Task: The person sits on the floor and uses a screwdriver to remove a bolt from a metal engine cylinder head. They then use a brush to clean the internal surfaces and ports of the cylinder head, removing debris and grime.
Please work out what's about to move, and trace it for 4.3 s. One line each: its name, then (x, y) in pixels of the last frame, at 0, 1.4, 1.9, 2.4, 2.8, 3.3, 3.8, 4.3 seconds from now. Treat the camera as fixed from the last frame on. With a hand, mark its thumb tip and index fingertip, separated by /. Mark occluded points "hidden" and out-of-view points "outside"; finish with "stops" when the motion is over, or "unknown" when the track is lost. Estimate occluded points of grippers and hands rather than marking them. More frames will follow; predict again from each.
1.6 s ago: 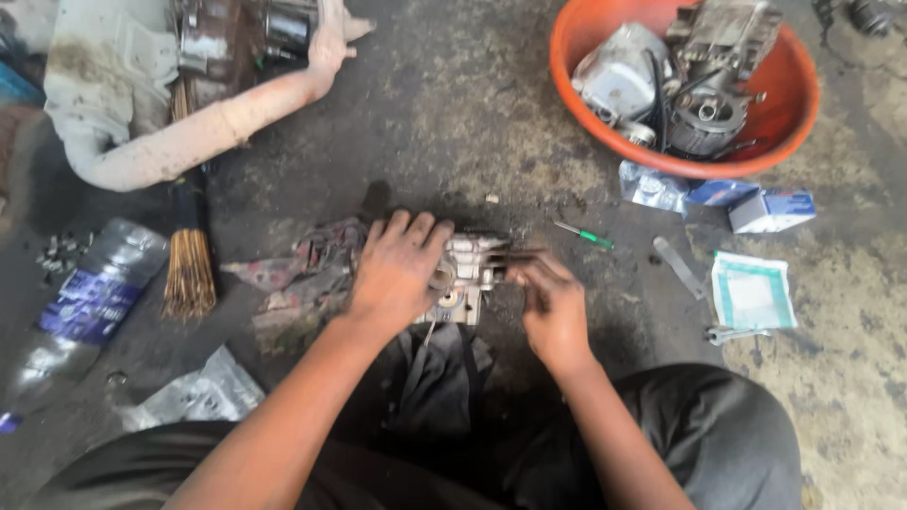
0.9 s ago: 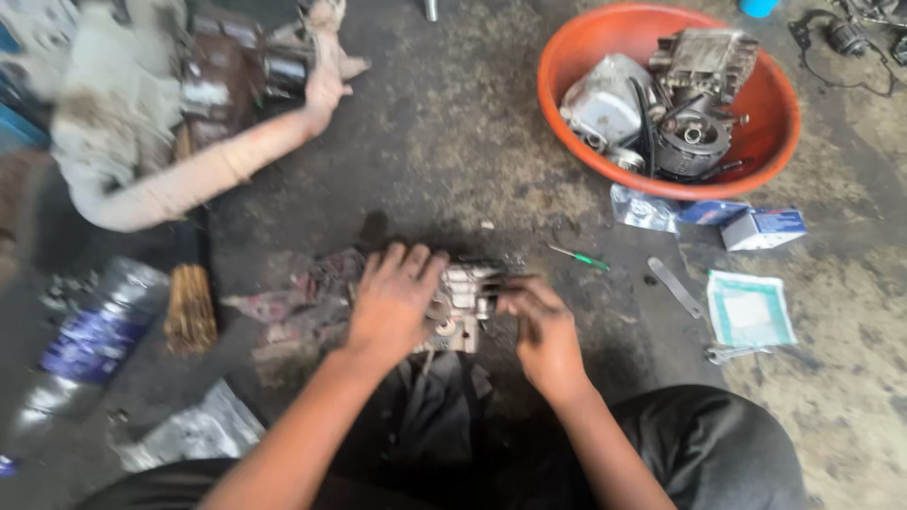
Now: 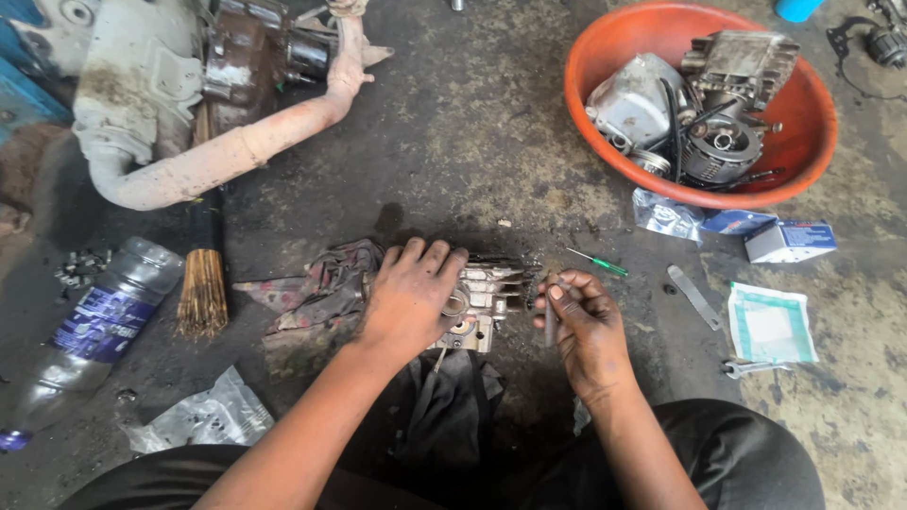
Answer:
metal engine cylinder head: (459, 299) (451, 305) (449, 304) (453, 306) (456, 306) (455, 305) (458, 305) (477, 273)
flat dark metal scraper blade: (550, 312) (513, 298) (510, 298) (524, 321) (534, 292) (534, 318) (513, 308) (542, 304)
left hand: (450, 319)/(460, 252) (448, 319)/(452, 253) (445, 319)/(454, 256) (442, 319)/(455, 255) (445, 319)/(457, 258) (451, 321)/(456, 257) (452, 311)/(460, 258) (527, 329)/(523, 309)
right hand: (556, 288)/(558, 280) (527, 313)/(517, 295) (525, 320)/(508, 304) (544, 346)/(517, 322) (536, 340)/(503, 314) (547, 334)/(525, 312) (535, 334)/(515, 320) (555, 296)/(560, 283)

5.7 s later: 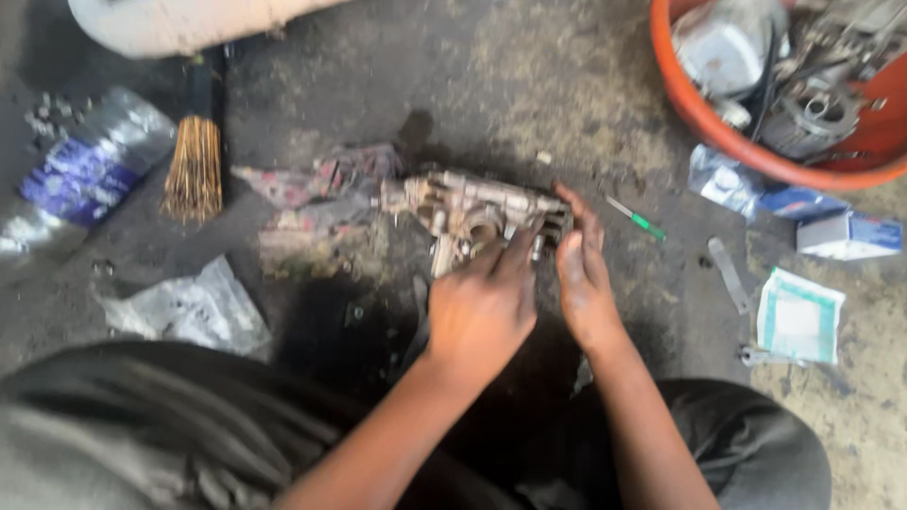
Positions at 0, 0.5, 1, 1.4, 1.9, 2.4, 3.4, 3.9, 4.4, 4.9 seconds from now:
metal engine cylinder head: (479, 220) (483, 213) (486, 212) (485, 217) (488, 202) (481, 201) (482, 210) (485, 211) (485, 209) (492, 224)
flat dark metal scraper blade: (536, 229) (532, 238) (513, 240) (515, 258) (507, 219) (528, 232) (518, 252) (529, 242) (522, 244) (548, 250)
left hand: (517, 271)/(521, 237) (526, 264)/(531, 234) (513, 254)/(507, 243) (508, 272)/(503, 266) (497, 238)/(502, 219) (525, 244)/(524, 234) (497, 268)/(498, 252) (521, 285)/(527, 250) (507, 255)/(500, 256) (542, 261)/(546, 250)
right hand: (573, 238)/(562, 195) (577, 230)/(561, 190) (571, 234)/(564, 193) (598, 241)/(564, 190) (625, 228)/(564, 189) (591, 227)/(559, 192) (565, 229)/(559, 192) (584, 229)/(560, 188) (586, 247)/(568, 184) (610, 243)/(568, 189)

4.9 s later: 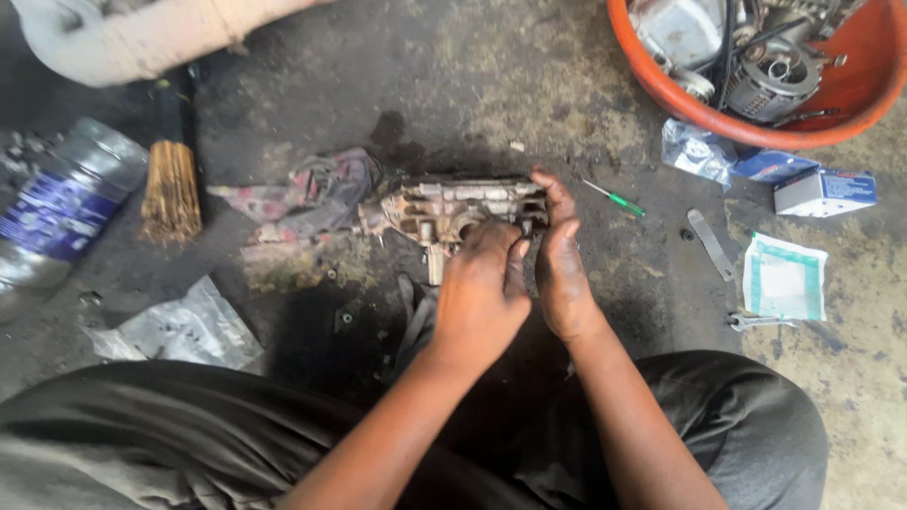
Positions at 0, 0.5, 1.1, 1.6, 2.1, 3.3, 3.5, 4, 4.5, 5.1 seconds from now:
metal engine cylinder head: (462, 217) (445, 223) (448, 221) (462, 223) (478, 223) (504, 227) (506, 225) (507, 229) (509, 235) (513, 228)
flat dark metal scraper blade: (519, 238) (548, 251) (584, 267) (583, 245) (582, 223) (597, 238) (591, 230) (564, 220) (577, 236) (586, 225)
left hand: (515, 249)/(517, 238) (577, 272)/(593, 252) (558, 290)/(571, 273) (441, 210)/(415, 149) (462, 246)/(441, 178) (481, 251)/(466, 193) (482, 258)/(466, 196) (485, 266)/(468, 200) (477, 268)/(470, 206) (490, 268)/(477, 201)
right hand: (577, 224)/(535, 175) (633, 213)/(532, 181) (624, 227)/(617, 218) (582, 242)/(585, 203) (580, 231)/(588, 212) (600, 242)/(598, 236) (578, 230)/(591, 227) (571, 228)/(571, 216) (582, 233)/(582, 225) (585, 224)/(595, 222)

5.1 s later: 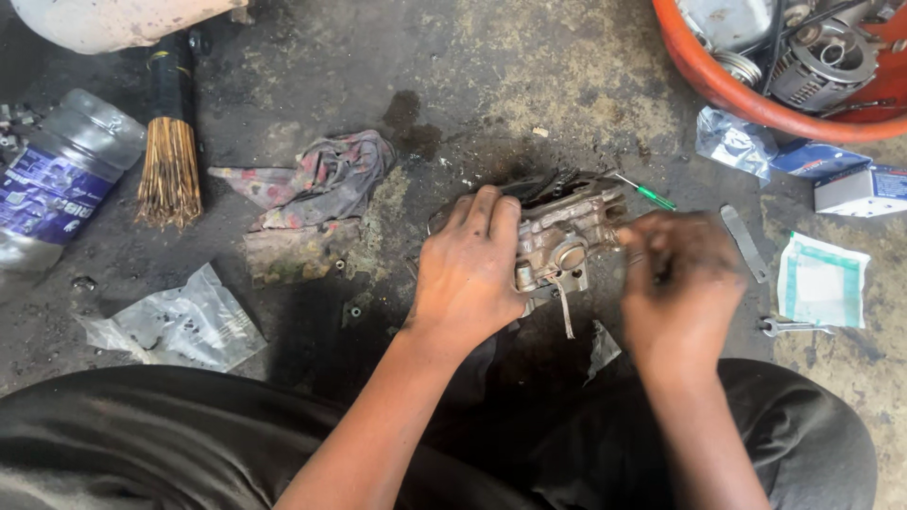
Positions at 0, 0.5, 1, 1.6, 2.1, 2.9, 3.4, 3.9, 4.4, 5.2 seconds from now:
metal engine cylinder head: (544, 238) (543, 241) (546, 241) (549, 239) (542, 242) (565, 241) (579, 240) (547, 242) (528, 247) (525, 253)
flat dark metal scraper blade: (628, 239) (631, 247) (628, 241) (629, 237) (738, 222) (646, 237) (662, 230) (696, 197) (611, 223) (644, 224)
left hand: (518, 282)/(509, 210) (518, 278)/(512, 209) (517, 280)/(512, 211) (521, 282)/(514, 217) (521, 278)/(506, 208) (539, 283)/(540, 228) (582, 305)/(558, 240) (515, 313)/(505, 235) (511, 304)/(500, 214) (507, 303)/(501, 221)
right hand: (626, 238)/(639, 237) (618, 247)/(632, 241) (626, 243)/(634, 237) (667, 266)/(651, 247) (735, 228)/(737, 229) (643, 242)/(657, 242) (655, 224)/(669, 225) (696, 194)/(711, 187) (632, 250)/(613, 227) (660, 245)/(644, 225)

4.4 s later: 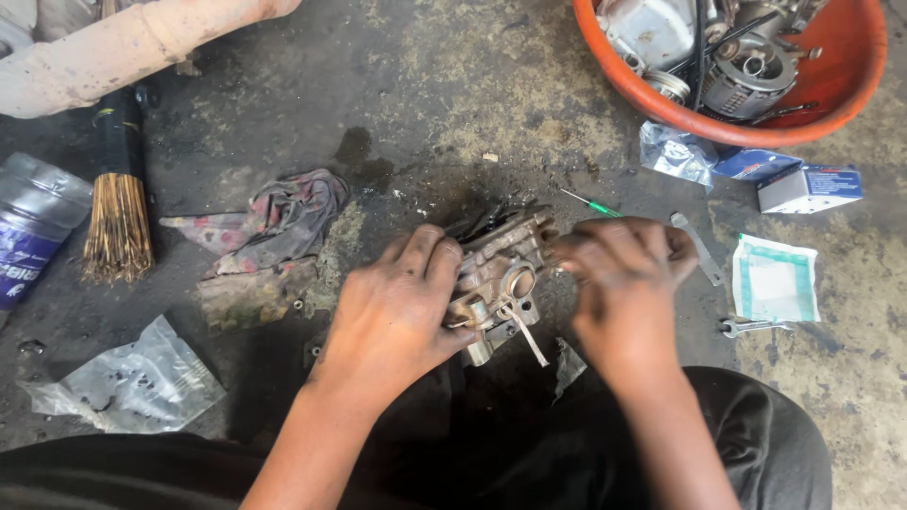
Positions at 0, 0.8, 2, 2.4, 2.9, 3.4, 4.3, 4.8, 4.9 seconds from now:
metal engine cylinder head: (485, 278) (483, 284) (504, 288) (508, 286) (502, 286) (498, 289) (509, 291) (509, 305) (509, 312)
flat dark metal scraper blade: (561, 248) (595, 245) (585, 255) (597, 256) (623, 237) (616, 253) (657, 202) (620, 241) (657, 227)
left hand: (472, 336)/(451, 250) (469, 334)/(453, 257) (487, 351)/(479, 276) (497, 354)/(491, 284) (493, 369)/(491, 309) (513, 369)/(493, 305) (520, 366)/(497, 314) (529, 377)/(502, 327) (526, 377)/(500, 336)
right hand: (584, 271)/(562, 252) (614, 264)/(595, 246) (585, 254)/(598, 258) (601, 245)/(606, 243) (621, 223)/(630, 216) (619, 216)/(630, 222) (653, 186)/(666, 164) (608, 224)/(619, 225) (643, 208)/(659, 216)

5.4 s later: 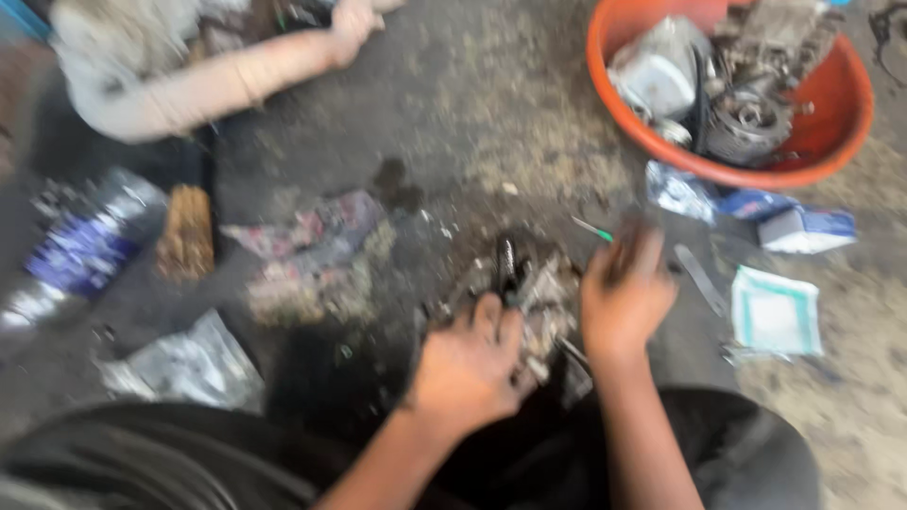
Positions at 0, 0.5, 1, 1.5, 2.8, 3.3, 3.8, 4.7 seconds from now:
flat dark metal scraper blade: (621, 255) (630, 268) (643, 242) (616, 261) (584, 293) (575, 299) (610, 279) (386, 312)
right hand: (611, 253)/(625, 235) (627, 232)/(644, 233) (639, 224)/(654, 204) (608, 249)/(616, 257) (583, 305)/(590, 290) (585, 306)/(589, 292) (616, 297)/(597, 277) (659, 271)/(652, 267)

